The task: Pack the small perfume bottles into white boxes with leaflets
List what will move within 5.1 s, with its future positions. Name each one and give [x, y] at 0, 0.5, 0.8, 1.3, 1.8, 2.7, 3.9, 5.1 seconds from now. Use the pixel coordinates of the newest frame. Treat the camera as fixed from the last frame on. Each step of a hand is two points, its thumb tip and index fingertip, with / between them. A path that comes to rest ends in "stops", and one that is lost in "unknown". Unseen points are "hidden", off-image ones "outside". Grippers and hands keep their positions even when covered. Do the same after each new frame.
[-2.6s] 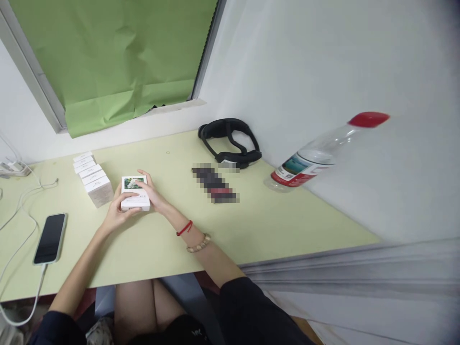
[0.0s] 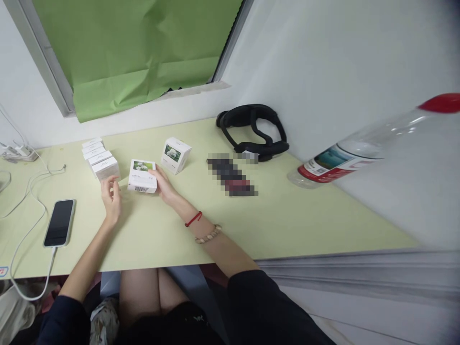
white box with green floral picture: [142, 176] [143, 176] [141, 176] [156, 166] [168, 160] stops
white box with red flower picture: [107, 170] [107, 170] [107, 170] [107, 170] [107, 170] [121, 178] [136, 181] [129, 195]
left hand: [117, 182]/[119, 178] [141, 193]/[136, 175] [138, 193]/[139, 181] [134, 190]/[136, 182] [109, 180]/[89, 170] [127, 190]/[119, 188] [138, 192]/[130, 170] [119, 178]/[120, 179]
right hand: [147, 170]/[149, 164] [147, 169]/[151, 161] [144, 172]/[151, 163] [152, 171]/[160, 160] [168, 160]/[173, 158] [127, 195]/[128, 170] [132, 188]/[135, 172] [134, 183]/[132, 173]

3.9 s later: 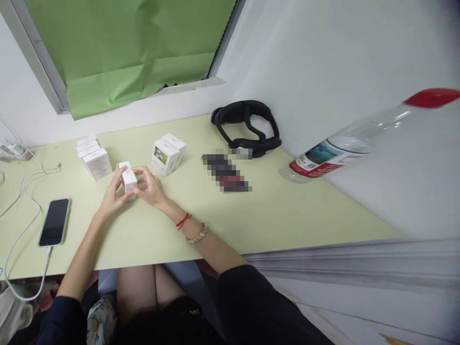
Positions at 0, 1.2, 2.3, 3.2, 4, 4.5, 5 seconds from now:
white box with red flower picture: [129, 179] [125, 191] [123, 184] [123, 188] [139, 174] [139, 169] [151, 161]
left hand: [133, 191]/[125, 168] [114, 177]/[116, 177] [117, 175]/[111, 168] [111, 175]/[138, 179] [130, 187]/[136, 186] [127, 178]/[129, 181] [125, 182]/[120, 179]
right hand: [128, 186]/[130, 170] [129, 181]/[127, 171] [129, 202]/[122, 177] [132, 178]/[127, 174] [146, 161]/[142, 161] [137, 170]/[150, 154] [151, 167]/[151, 157]

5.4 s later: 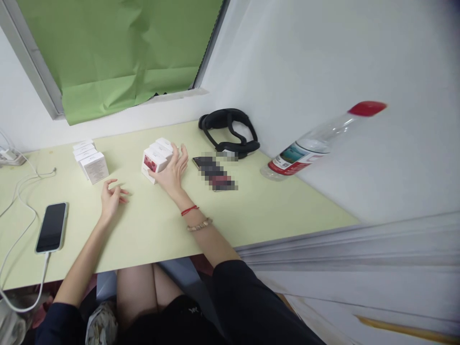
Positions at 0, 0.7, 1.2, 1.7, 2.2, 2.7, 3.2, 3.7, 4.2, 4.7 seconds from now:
white box with yellow flower picture: [96, 168] [95, 169] [96, 168] [113, 174] [124, 181] [124, 181] [123, 185] [123, 189] [129, 177] [126, 174]
left hand: [121, 187]/[116, 182] [101, 182]/[82, 172] [99, 183]/[90, 179] [112, 189]/[105, 178] [114, 184]/[116, 176] [114, 183]/[118, 178] [116, 181]/[105, 172] [113, 180]/[109, 177] [115, 178]/[108, 171] [137, 195]/[124, 173]
right hand: [150, 170]/[170, 147] [148, 171]/[177, 147] [142, 171]/[155, 150] [135, 178]/[131, 168] [133, 179]/[127, 174] [131, 180]/[129, 174] [125, 183]/[133, 165] [123, 193]/[125, 170] [132, 172]/[141, 163] [124, 183]/[133, 159]

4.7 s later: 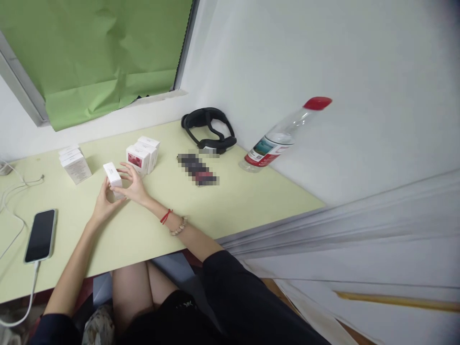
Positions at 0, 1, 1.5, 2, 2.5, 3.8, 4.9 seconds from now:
white box with yellow flower picture: [114, 178] [125, 172] [133, 165] [134, 161] stops
white box with yellow flower picture: [78, 169] [78, 169] [78, 169] [78, 169] [78, 169] [106, 186] [119, 195]
left hand: [126, 198]/[113, 177] [94, 189]/[91, 182] [97, 190]/[94, 182] [100, 191]/[98, 183] [91, 189]/[79, 179] [96, 185]/[99, 186] [108, 189]/[108, 182]
right hand: [112, 187]/[120, 163] [125, 179]/[129, 163] [132, 172]/[143, 150] [132, 176]/[156, 149] [136, 166]/[155, 145] [112, 191]/[116, 166] [113, 194]/[123, 182]

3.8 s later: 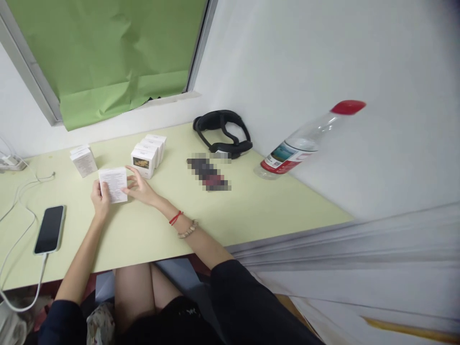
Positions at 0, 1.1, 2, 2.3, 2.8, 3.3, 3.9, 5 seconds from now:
white box with yellow flower picture: [114, 185] [125, 194] [133, 189] [138, 187] [137, 178] [117, 183] [128, 178] [138, 168]
left hand: [103, 183]/[107, 185] [115, 187]/[115, 181] [138, 202]/[129, 175] [136, 201]/[129, 176] [141, 200]/[133, 178] [131, 191]/[125, 179] [117, 181]/[110, 174] [123, 193]/[127, 190]
right hand: [119, 189]/[124, 165] [120, 193]/[131, 182] [135, 171]/[133, 174] [135, 172]/[132, 176] [140, 169]/[145, 163] [125, 180]/[128, 165] [126, 181]/[132, 170] [138, 179]/[158, 154]

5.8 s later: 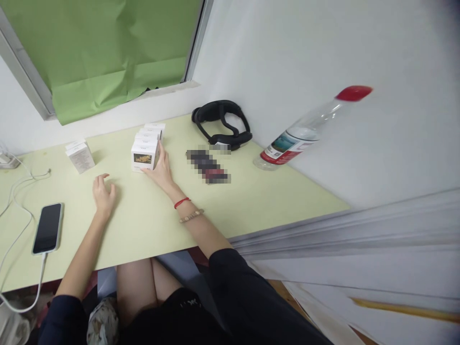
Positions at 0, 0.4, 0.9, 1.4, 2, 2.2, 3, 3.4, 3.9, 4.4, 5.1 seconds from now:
white box with printed text: [81, 158] [81, 158] [80, 159] [92, 175] [125, 183] [124, 184] [125, 188] [131, 186] [135, 187] [131, 184] [116, 181]
left hand: [110, 185]/[108, 176] [89, 172]/[67, 168] [83, 168]/[71, 165] [85, 176]/[83, 176] [114, 186]/[105, 173] [114, 187]/[110, 174] [112, 183]/[111, 176] [124, 198]/[118, 171] [138, 211]/[121, 171] [128, 193]/[118, 173] [127, 189]/[106, 169]
right hand: [143, 168]/[158, 142] [141, 164]/[145, 151] [142, 163]/[141, 155] [132, 170]/[130, 161] [120, 182]/[123, 170] [121, 182]/[124, 172] [122, 179]/[129, 170] [131, 165]/[129, 170] [130, 165]/[128, 169] [129, 169]/[122, 170] [125, 190]/[117, 171]

